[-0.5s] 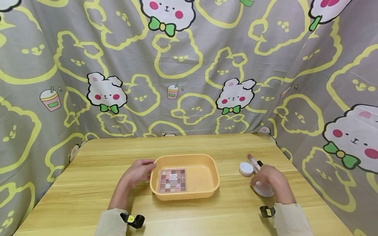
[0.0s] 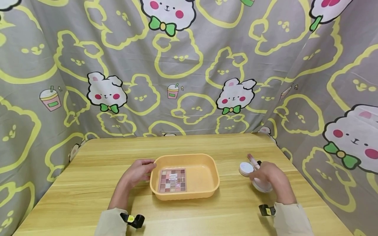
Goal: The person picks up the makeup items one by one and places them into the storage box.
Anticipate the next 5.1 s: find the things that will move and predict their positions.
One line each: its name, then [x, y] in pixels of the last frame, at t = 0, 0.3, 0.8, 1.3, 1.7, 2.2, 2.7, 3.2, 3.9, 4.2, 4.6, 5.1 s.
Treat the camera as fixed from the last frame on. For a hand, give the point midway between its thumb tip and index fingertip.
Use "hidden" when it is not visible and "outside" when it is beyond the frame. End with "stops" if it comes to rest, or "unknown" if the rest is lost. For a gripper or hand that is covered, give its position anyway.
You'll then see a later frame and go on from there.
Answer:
round blush compact: [262, 184] [260, 180] [254, 176] [245, 171] [235, 166] [224, 161] [214, 159] [205, 162] [197, 172] [197, 176] [196, 179] [195, 180]
right hand: [258, 178] [256, 175] [251, 170] [244, 165] [234, 160] [223, 155] [212, 154] [204, 158] [193, 169] [192, 174] [192, 177] [190, 181]

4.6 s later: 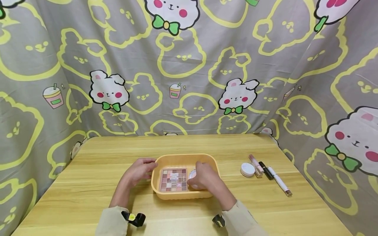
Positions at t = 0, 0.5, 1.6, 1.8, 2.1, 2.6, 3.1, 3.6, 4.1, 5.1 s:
right hand: [193, 177] [192, 180] [191, 185] [191, 186] [191, 185] [191, 178] [198, 164] [209, 157] [221, 153] [241, 157]

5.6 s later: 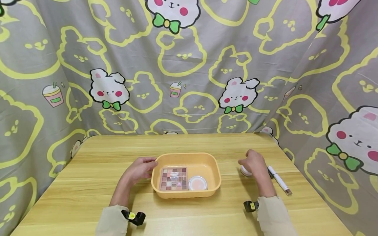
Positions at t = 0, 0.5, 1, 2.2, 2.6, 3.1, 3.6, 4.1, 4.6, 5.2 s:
small white round jar: [247, 170] [247, 170] [247, 169] [242, 169] [242, 169] [242, 170] [240, 165] [238, 160] [236, 156] [228, 154]
right hand: [245, 160] [246, 164] [248, 167] [242, 169] [242, 170] [243, 169] [242, 165] [239, 158] [237, 154] [229, 152]

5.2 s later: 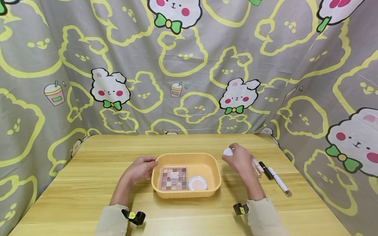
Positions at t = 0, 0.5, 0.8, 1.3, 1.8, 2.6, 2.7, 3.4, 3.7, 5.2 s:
small white round jar: [229, 154] [221, 153] [216, 153] [207, 157] [203, 161] [199, 166] [199, 167] [198, 168] [198, 168] [193, 168]
right hand: [229, 152] [221, 152] [214, 153] [205, 157] [201, 162] [197, 168] [197, 168] [197, 169] [198, 171] [195, 167]

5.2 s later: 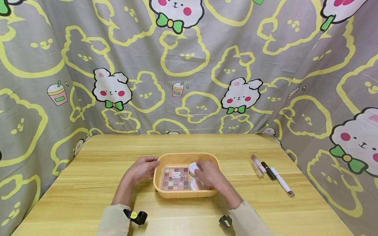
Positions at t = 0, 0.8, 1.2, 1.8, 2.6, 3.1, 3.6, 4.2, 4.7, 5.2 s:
right hand: [196, 167] [212, 154] [226, 150] [240, 149] [253, 159] [255, 161] [256, 164] [254, 164] [253, 162] [254, 168]

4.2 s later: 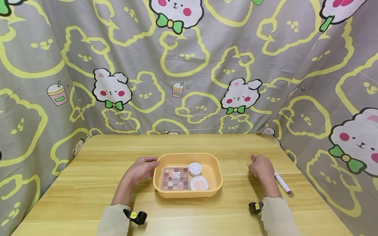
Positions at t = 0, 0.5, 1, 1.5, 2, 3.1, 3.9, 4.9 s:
clear lip gloss tube: hidden [254, 173] [250, 169] [244, 166] [239, 162] [224, 157] [207, 162] [205, 169]
right hand: [254, 164] [253, 162] [253, 168] [246, 165] [238, 161] [224, 155] [208, 161] [205, 168]

